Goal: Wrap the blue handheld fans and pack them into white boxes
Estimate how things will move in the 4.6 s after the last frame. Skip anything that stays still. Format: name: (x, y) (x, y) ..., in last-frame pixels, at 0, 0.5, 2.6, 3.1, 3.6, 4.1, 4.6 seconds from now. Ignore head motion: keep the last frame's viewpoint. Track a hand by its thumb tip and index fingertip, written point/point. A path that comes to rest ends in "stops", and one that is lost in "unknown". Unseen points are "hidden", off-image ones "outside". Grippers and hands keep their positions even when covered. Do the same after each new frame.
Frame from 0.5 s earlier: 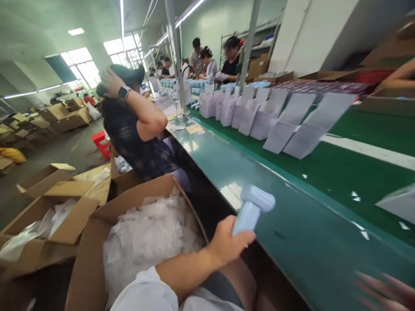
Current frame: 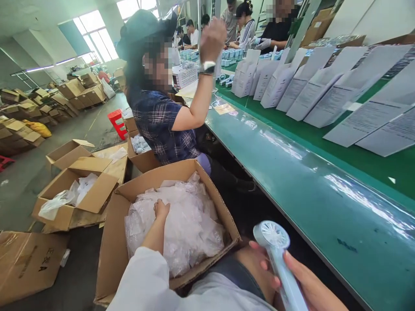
light blue handheld fan: (279, 259) (248, 259) hidden hidden hidden hidden hidden
clear bubble wrap bag: hidden (190, 207) outside hidden hidden hidden hidden
left hand: (178, 199)/(176, 204) (199, 210)/(195, 215) outside unknown
right hand: (274, 249)/(261, 242) (251, 254)/(233, 233) unknown

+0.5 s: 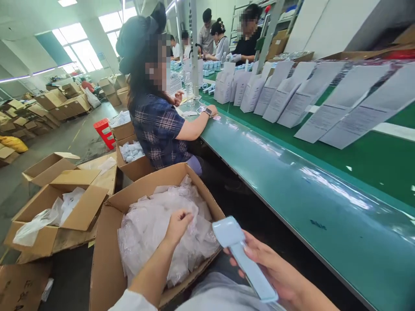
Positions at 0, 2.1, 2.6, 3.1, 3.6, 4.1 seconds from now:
light blue handheld fan: (242, 255) hidden hidden outside hidden outside
clear bubble wrap bag: (185, 212) outside outside hidden hidden outside
left hand: (193, 213)/(190, 219) outside unknown

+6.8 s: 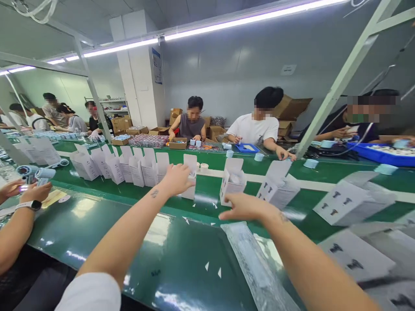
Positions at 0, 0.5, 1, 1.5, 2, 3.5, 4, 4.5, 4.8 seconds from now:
light blue handheld fan: (252, 257) (204, 228) (150, 153) (172, 165) (172, 172) hidden hidden hidden hidden
clear bubble wrap bag: (254, 263) (204, 225) (150, 153) (172, 163) (172, 170) hidden hidden hidden hidden
left hand: (194, 183)/(193, 173) (219, 266)/(190, 220) (137, 146)/(134, 146) (174, 159)/(172, 155) (154, 172)/(151, 165) outside (172, 308)/(172, 310) unknown
right hand: (218, 214)/(221, 201) (199, 203)/(207, 191) (168, 177)/(168, 162) (172, 179)/(174, 168) (175, 179)/(174, 164) outside unknown

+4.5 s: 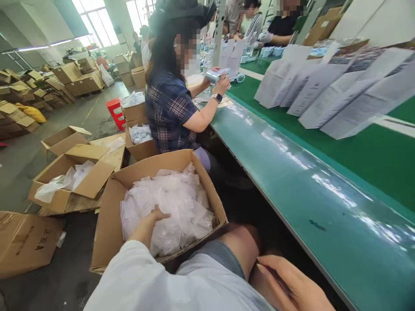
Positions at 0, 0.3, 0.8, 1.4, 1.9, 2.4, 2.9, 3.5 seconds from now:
clear bubble wrap bag: hidden hidden (203, 202) (215, 209) (245, 198) (224, 184) (227, 189) (214, 187)
clear bubble wrap bag: hidden hidden hidden hidden (193, 221) (202, 204) (206, 206) (206, 228)

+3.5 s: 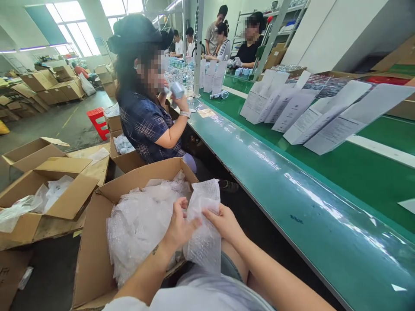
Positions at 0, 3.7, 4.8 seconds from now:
right hand: (199, 209)/(201, 211) (197, 220)/(192, 217) (258, 203)/(258, 175)

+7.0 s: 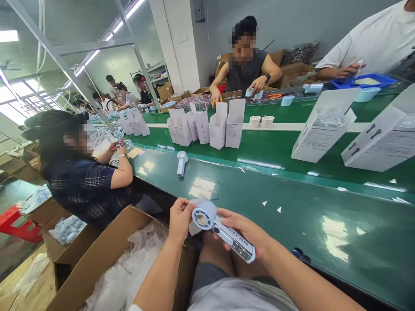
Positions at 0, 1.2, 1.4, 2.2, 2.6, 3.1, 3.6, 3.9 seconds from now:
light blue handheld fan: (220, 229) (236, 248) (240, 252) (239, 267) (239, 260) (231, 256) (234, 260) (238, 267)
clear bubble wrap bag: (195, 218) (213, 223) (212, 220) (206, 223) (203, 217) (214, 212) (200, 232) (201, 236)
left hand: (194, 202)/(189, 205) (210, 225)/(214, 231) (208, 238)/(216, 240) (216, 258)/(226, 264) (222, 256)/(226, 255) (212, 241)/(211, 238) (224, 264)/(228, 265) (227, 265)/(226, 262)
right hand: (219, 220)/(208, 211) (241, 243)/(226, 224) (242, 244)/(230, 225) (233, 252)/(228, 236) (235, 247)/(229, 228) (232, 242)/(228, 234) (228, 244)/(227, 249) (227, 249)/(231, 254)

